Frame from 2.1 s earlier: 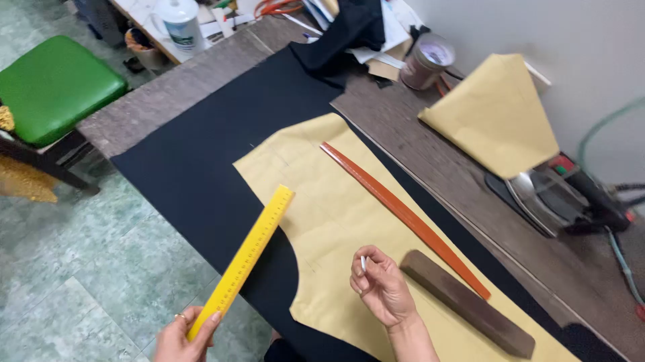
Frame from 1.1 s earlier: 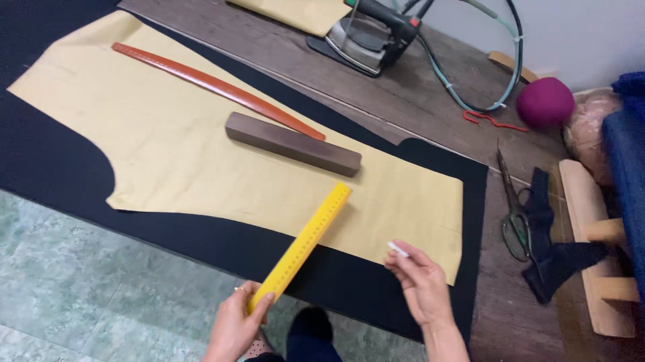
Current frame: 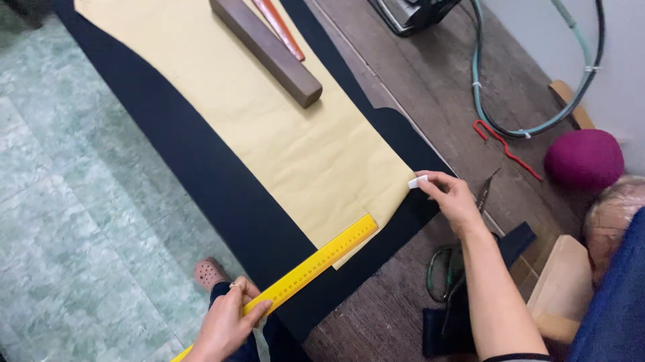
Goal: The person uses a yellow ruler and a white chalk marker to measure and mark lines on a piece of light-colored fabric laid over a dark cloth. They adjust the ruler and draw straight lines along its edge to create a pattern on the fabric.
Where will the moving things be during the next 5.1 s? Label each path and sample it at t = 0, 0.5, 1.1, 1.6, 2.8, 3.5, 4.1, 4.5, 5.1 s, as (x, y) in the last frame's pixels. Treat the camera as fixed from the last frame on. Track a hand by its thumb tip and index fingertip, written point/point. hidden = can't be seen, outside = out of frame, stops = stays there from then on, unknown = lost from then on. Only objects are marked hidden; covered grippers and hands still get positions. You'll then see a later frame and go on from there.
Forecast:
yellow straight ruler: (287, 286) (283, 301) (283, 312) (285, 313) (281, 319) (278, 321) (278, 322) (279, 321) (287, 313)
white tailor's chalk: (417, 182) (417, 183) (402, 219) (401, 239) (395, 237) (393, 237) (393, 237) (393, 237) (382, 234)
pale yellow trouser pattern: (247, 90) (262, 102) (287, 160) stops
left hand: (269, 302)/(253, 303) (277, 310)/(260, 313) (277, 316)/(268, 321) (276, 322)/(272, 321) stops
right hand: (419, 181)/(415, 181) (418, 183)/(416, 187) (404, 221)/(403, 217) (403, 241)/(400, 240) (396, 239)/(395, 236) (395, 239)/(394, 235) (396, 239)/(394, 236) (395, 239)/(394, 235) (383, 232)/(381, 229)

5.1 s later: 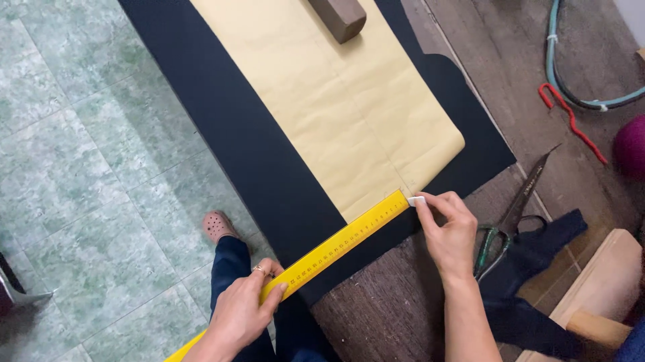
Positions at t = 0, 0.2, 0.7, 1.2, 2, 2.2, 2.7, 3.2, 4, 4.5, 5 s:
yellow straight ruler: (297, 275) (297, 273) (298, 274) (297, 275) (304, 290) (302, 292) (306, 290) (312, 286) (281, 94) (380, 171) (365, 111)
white tailor's chalk: (416, 201) (414, 197) (414, 198) (415, 200) (434, 222) (434, 222) (432, 219) (426, 212) (374, 265) (428, 254) (451, 259)
left hand: (283, 285)/(280, 280) (283, 284)/(280, 280) (283, 286)/(279, 279) (282, 285)/(279, 280) (295, 297)/(290, 293) (294, 298)/(291, 293) (296, 299)/(291, 294) (295, 299)/(291, 296) (300, 137)/(286, 133) (343, 161)/(363, 135) (364, 145)/(387, 136)
right hand: (418, 199)/(416, 195) (414, 196)/(414, 188) (416, 197)/(413, 191) (416, 198)/(413, 194) (436, 223)/(435, 215) (436, 222)/(435, 216) (436, 219)/(433, 212) (427, 210)/(423, 206) (377, 262)/(373, 262) (432, 251)/(427, 259) (452, 263)/(449, 260)

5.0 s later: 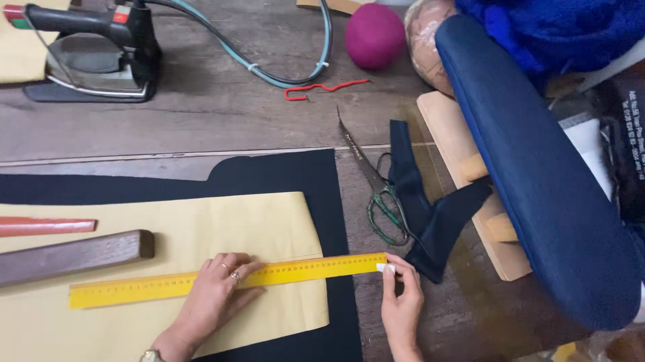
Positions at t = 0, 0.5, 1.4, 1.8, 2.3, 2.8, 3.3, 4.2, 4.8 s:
white tailor's chalk: (385, 267) (385, 270) (381, 268) (384, 266) (332, 252) (355, 250) (346, 284) (369, 270) (367, 266)
left hand: (261, 289)/(263, 263) (282, 287)/(288, 270) (278, 287)/(288, 269) (276, 287)/(289, 268) (280, 288)/(294, 270) (282, 289)/(296, 271) (272, 291)/(271, 265) (292, 290)/(303, 274) (295, 285)/(306, 268)
right hand: (389, 270)/(386, 269) (388, 271)/(385, 267) (384, 269)/(382, 265) (385, 268)/(382, 261) (335, 253)/(329, 251) (357, 252)/(363, 260) (342, 285)/(344, 283) (372, 271)/(368, 266) (370, 269)/(366, 264)

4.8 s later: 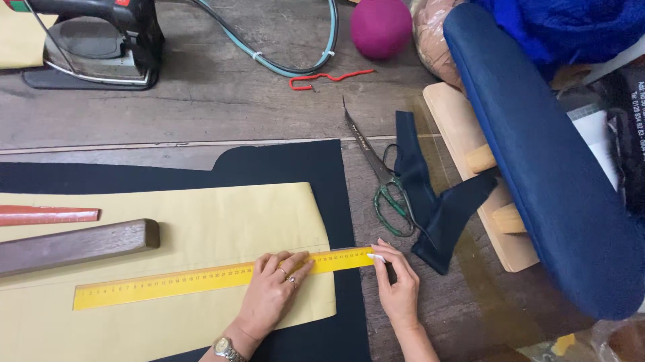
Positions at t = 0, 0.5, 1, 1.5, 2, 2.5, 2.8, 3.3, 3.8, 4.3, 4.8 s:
yellow straight ruler: (230, 278) (229, 276) (228, 277) (232, 276) (232, 276) (233, 276) (235, 276) (225, 293) (389, 209) (387, 214) (388, 215)
white tailor's chalk: (375, 256) (375, 257) (375, 256) (384, 239) (352, 247) (345, 265) (340, 276) (331, 298) (416, 257) (404, 252) (397, 256)
left hand: (302, 276)/(313, 259) (303, 277)/(313, 260) (300, 277)/(313, 258) (303, 279)/(317, 260) (312, 281)/(325, 259) (315, 283)/(328, 257) (312, 282)/(328, 257) (292, 278)/(285, 280) (194, 248)/(188, 221) (69, 271)/(71, 227) (66, 267)/(73, 225)
right hand: (378, 259)/(374, 254) (378, 257)/(373, 254) (378, 256)/(373, 254) (384, 239)/(381, 231) (356, 244)/(349, 239) (335, 248)/(339, 252) (378, 244)/(382, 251) (326, 299)/(325, 297) (423, 259)/(422, 259) (412, 253)/(413, 253) (409, 252)/(410, 251)

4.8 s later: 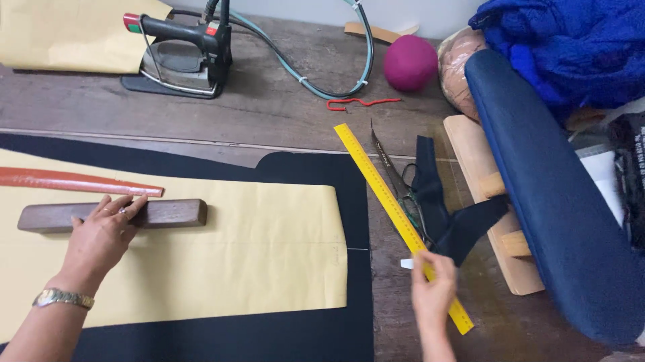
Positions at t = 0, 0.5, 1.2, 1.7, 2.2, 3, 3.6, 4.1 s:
pale yellow trouser pattern: (131, 256) (131, 256) (133, 253) (143, 250) stops
right hand: (418, 257)/(419, 256) (337, 275)/(356, 261) (339, 265)/(359, 263) (338, 270)/(342, 282) (339, 273)/(342, 284) (340, 258)/(343, 266) stops

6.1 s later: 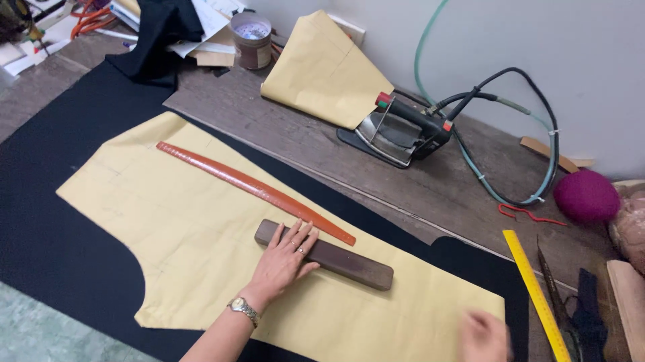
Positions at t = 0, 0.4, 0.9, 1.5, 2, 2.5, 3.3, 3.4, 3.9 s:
pale yellow trouser pattern: (247, 246) (247, 246) (244, 235) (224, 223) (219, 217) (218, 216) (220, 218) (222, 219) (255, 241)
left hand: (319, 266)/(318, 232) (214, 222)/(205, 194) (89, 171)/(70, 163) (77, 170)/(61, 175) (72, 167)/(58, 179) (72, 168)/(56, 179) (71, 168)/(58, 180) (71, 169)/(59, 180) (77, 176)/(66, 178)
right hand: (444, 305)/(451, 299) (283, 259)/(294, 229) (287, 258)/(298, 230) (307, 266)/(314, 236) (312, 262)/(318, 240) (310, 254)/(313, 242) (301, 262)/(310, 240) (295, 262)/(302, 236) (271, 249)/(290, 226)

